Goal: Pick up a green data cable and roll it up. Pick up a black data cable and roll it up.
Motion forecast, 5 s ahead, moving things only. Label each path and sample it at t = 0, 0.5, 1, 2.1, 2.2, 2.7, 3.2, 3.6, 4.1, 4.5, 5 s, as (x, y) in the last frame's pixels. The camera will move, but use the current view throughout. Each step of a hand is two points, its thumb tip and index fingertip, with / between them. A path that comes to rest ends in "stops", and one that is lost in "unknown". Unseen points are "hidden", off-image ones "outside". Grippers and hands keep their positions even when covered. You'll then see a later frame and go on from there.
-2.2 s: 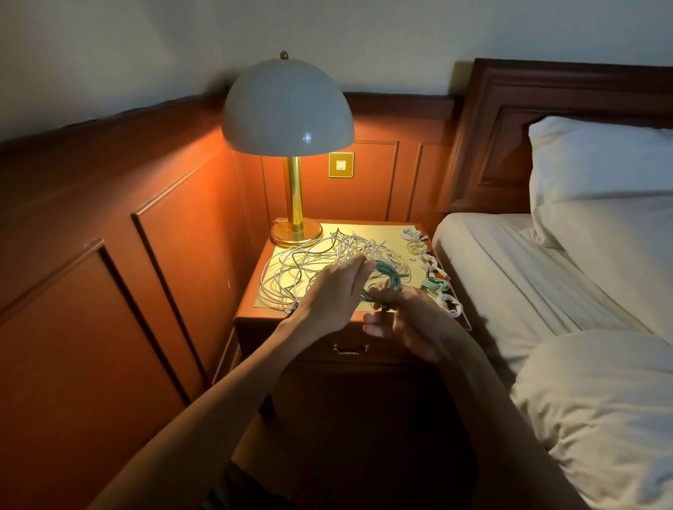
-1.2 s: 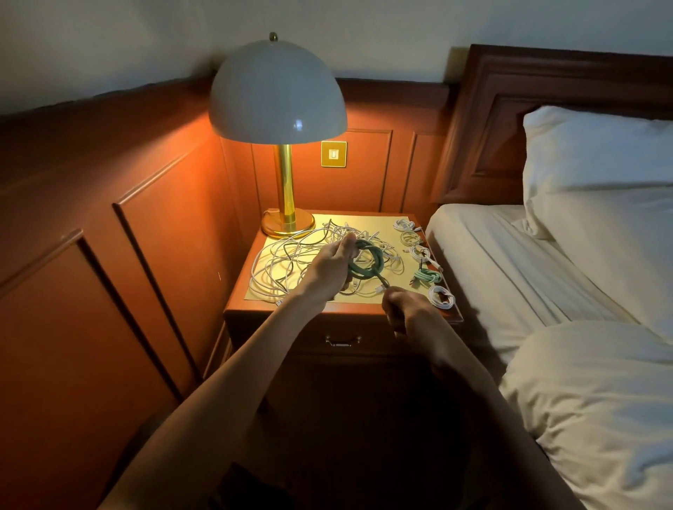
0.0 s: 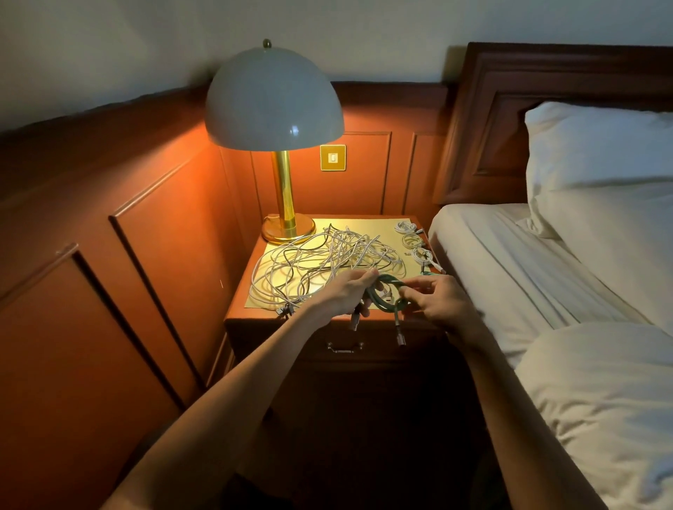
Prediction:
green data cable: (387, 294) (427, 286) (404, 293) stops
black data cable: hidden hidden (361, 278) (361, 228) (367, 212) (389, 179) (402, 165) (376, 178) (356, 232) (343, 279) (360, 284)
left hand: (376, 269)/(381, 292) (375, 283)/(390, 267) (355, 272)/(357, 274) (362, 215)/(362, 219) (363, 199)/(366, 202) (379, 248)/(367, 211) (361, 135)/(369, 148) (312, 239)/(294, 247) (328, 244)/(345, 267) (335, 255)/(351, 287) (337, 259)/(365, 265)
right hand: (402, 293)/(398, 286) (433, 285)/(440, 280) (410, 293)/(416, 295) (368, 252)/(381, 232) (350, 251)/(356, 238) (374, 170)/(367, 179) (409, 161)/(401, 165) (382, 158)/(370, 161) (358, 231)/(356, 228) (348, 271)/(337, 267) (357, 254)/(345, 262)

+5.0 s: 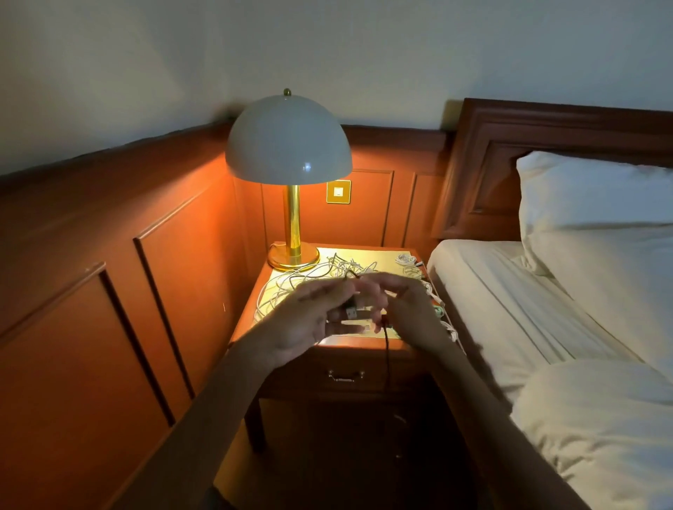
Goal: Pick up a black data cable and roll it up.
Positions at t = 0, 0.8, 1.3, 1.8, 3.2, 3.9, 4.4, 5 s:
black data cable: (370, 310) (339, 313) (352, 342) (347, 310) (384, 335) (373, 316) (379, 323) (386, 333)
left hand: (352, 286)/(376, 292) (328, 284)/(341, 279) (357, 320)/(367, 309) (335, 286)/(354, 280) (387, 316)/(379, 329) (365, 304)/(369, 328) (370, 294)/(383, 325) (383, 302)/(379, 334)
right hand: (367, 282)/(356, 289) (357, 338)/(353, 330) (360, 347)/(357, 340) (360, 341)/(353, 354) (379, 345)/(375, 346) (382, 332)/(375, 323) (393, 319)/(392, 303) (396, 321)/(393, 322)

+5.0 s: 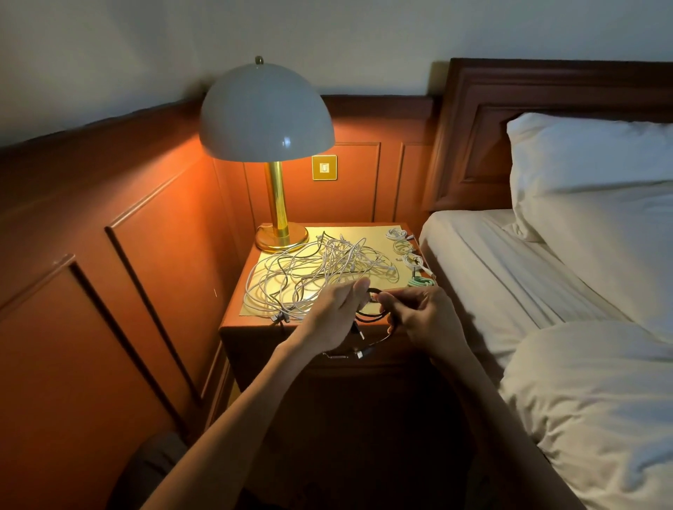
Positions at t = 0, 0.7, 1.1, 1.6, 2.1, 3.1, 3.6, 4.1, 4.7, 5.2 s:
black data cable: (371, 308) (382, 305) (370, 297) (360, 303) (352, 295) (361, 291) (355, 291) (358, 291) (341, 298) (342, 306)
left hand: (366, 277)/(364, 310) (374, 277)/(371, 302) (362, 271)/(364, 295) (358, 273)/(357, 289) (348, 272)/(348, 297) (357, 262)/(354, 289) (349, 269)/(349, 292) (344, 268)/(343, 282) (330, 270)/(342, 284) (348, 281)/(340, 293)
right hand: (381, 296)/(378, 297) (399, 286)/(397, 280) (384, 288)/(370, 287) (366, 310)/(362, 294) (360, 288)/(368, 268) (377, 301)/(375, 291) (375, 299)/(373, 291) (364, 277)/(348, 284) (352, 319)/(345, 318) (347, 324)/(334, 332)

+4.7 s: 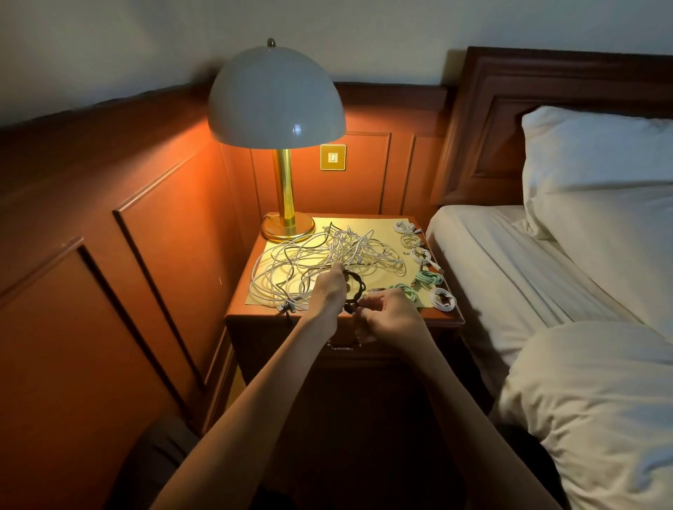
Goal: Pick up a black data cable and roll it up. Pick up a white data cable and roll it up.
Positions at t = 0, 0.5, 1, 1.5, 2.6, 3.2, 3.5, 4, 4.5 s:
black data cable: (352, 290) (353, 298) (356, 297) (395, 279) (398, 256) (397, 268) stops
white data cable: hidden hidden hidden hidden (373, 198) (374, 183) (371, 175) (383, 166) (390, 135)
tangled pile of cables: (318, 261) (318, 261) (318, 261) (318, 261) (318, 261) (318, 261) (318, 261) (330, 258) (331, 259)
left hand: (340, 261)/(351, 276) (358, 273)/(350, 285) (360, 269)/(354, 286) (394, 250)/(399, 267) (368, 195)/(364, 195) (367, 178)/(368, 176) (359, 175)/(351, 156) (350, 210)/(350, 217) (340, 224)/(331, 214)
right hand: (361, 311)/(354, 310) (356, 317)/(343, 324) (360, 316)/(348, 320) (407, 271)/(405, 266) (403, 257)/(408, 256) (358, 199)/(379, 177) (365, 165)/(371, 180) (385, 155)/(387, 162) (399, 126)/(395, 126)

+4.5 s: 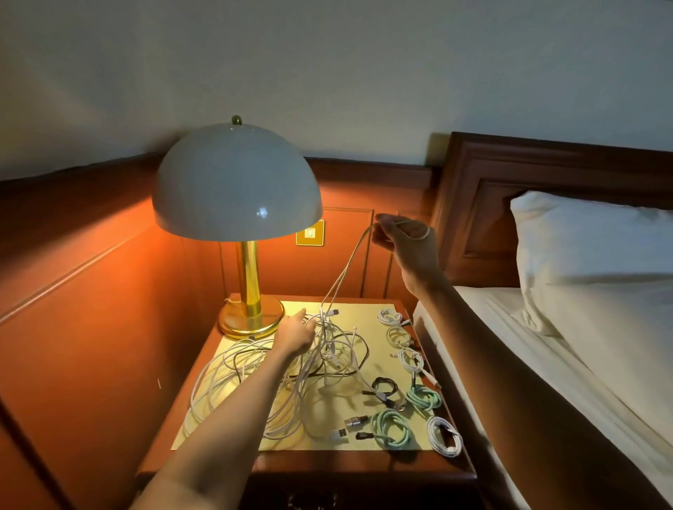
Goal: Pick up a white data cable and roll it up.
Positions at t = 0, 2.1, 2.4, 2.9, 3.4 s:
white data cable: (373, 231) (320, 281) (336, 266) (351, 263) (401, 251)
left hand: (312, 323)/(302, 307) (306, 271)/(298, 258) (314, 295)/(315, 300) (297, 286)/(295, 273) (276, 288)/(279, 305)
right hand: (384, 222)/(379, 221) (318, 274)/(318, 274) (336, 257)/(334, 259) (344, 250)/(342, 248) (394, 232)/(395, 239)

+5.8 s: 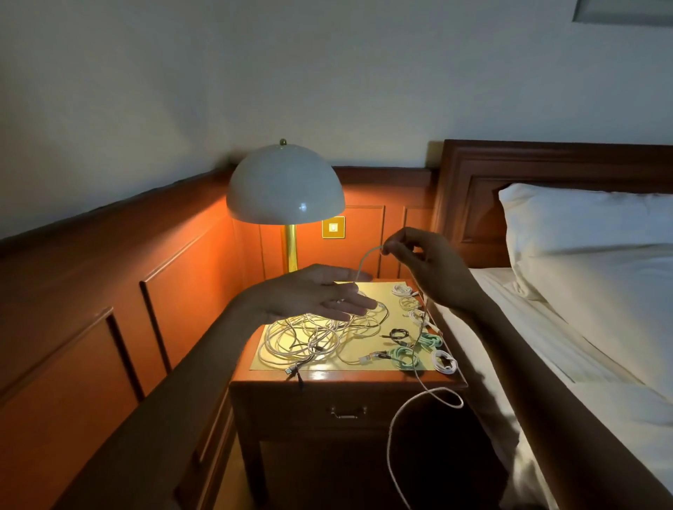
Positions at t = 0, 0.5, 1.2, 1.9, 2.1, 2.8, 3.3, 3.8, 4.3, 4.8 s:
white data cable: (413, 305) (361, 342) (355, 352) (358, 334) (364, 361) (354, 327) (366, 346) (375, 358) (356, 322) (371, 370)
left hand: (356, 291)/(365, 299) (347, 268)/(353, 256) (345, 293)/(356, 289) (347, 287)/(362, 282) (372, 327)/(376, 316) (352, 298)/(364, 299) (367, 329)/(386, 347) (372, 354)/(375, 364) (348, 304)/(363, 301) (372, 357)/(369, 380)
right hand: (389, 244)/(382, 254) (350, 325)/(341, 329) (358, 362)/(343, 368) (359, 359)/(350, 368) (367, 370)/(363, 377) (360, 358)/(343, 365) (395, 324)/(387, 331) (377, 370)/(374, 360) (367, 344)/(355, 340) (373, 366)/(369, 344)

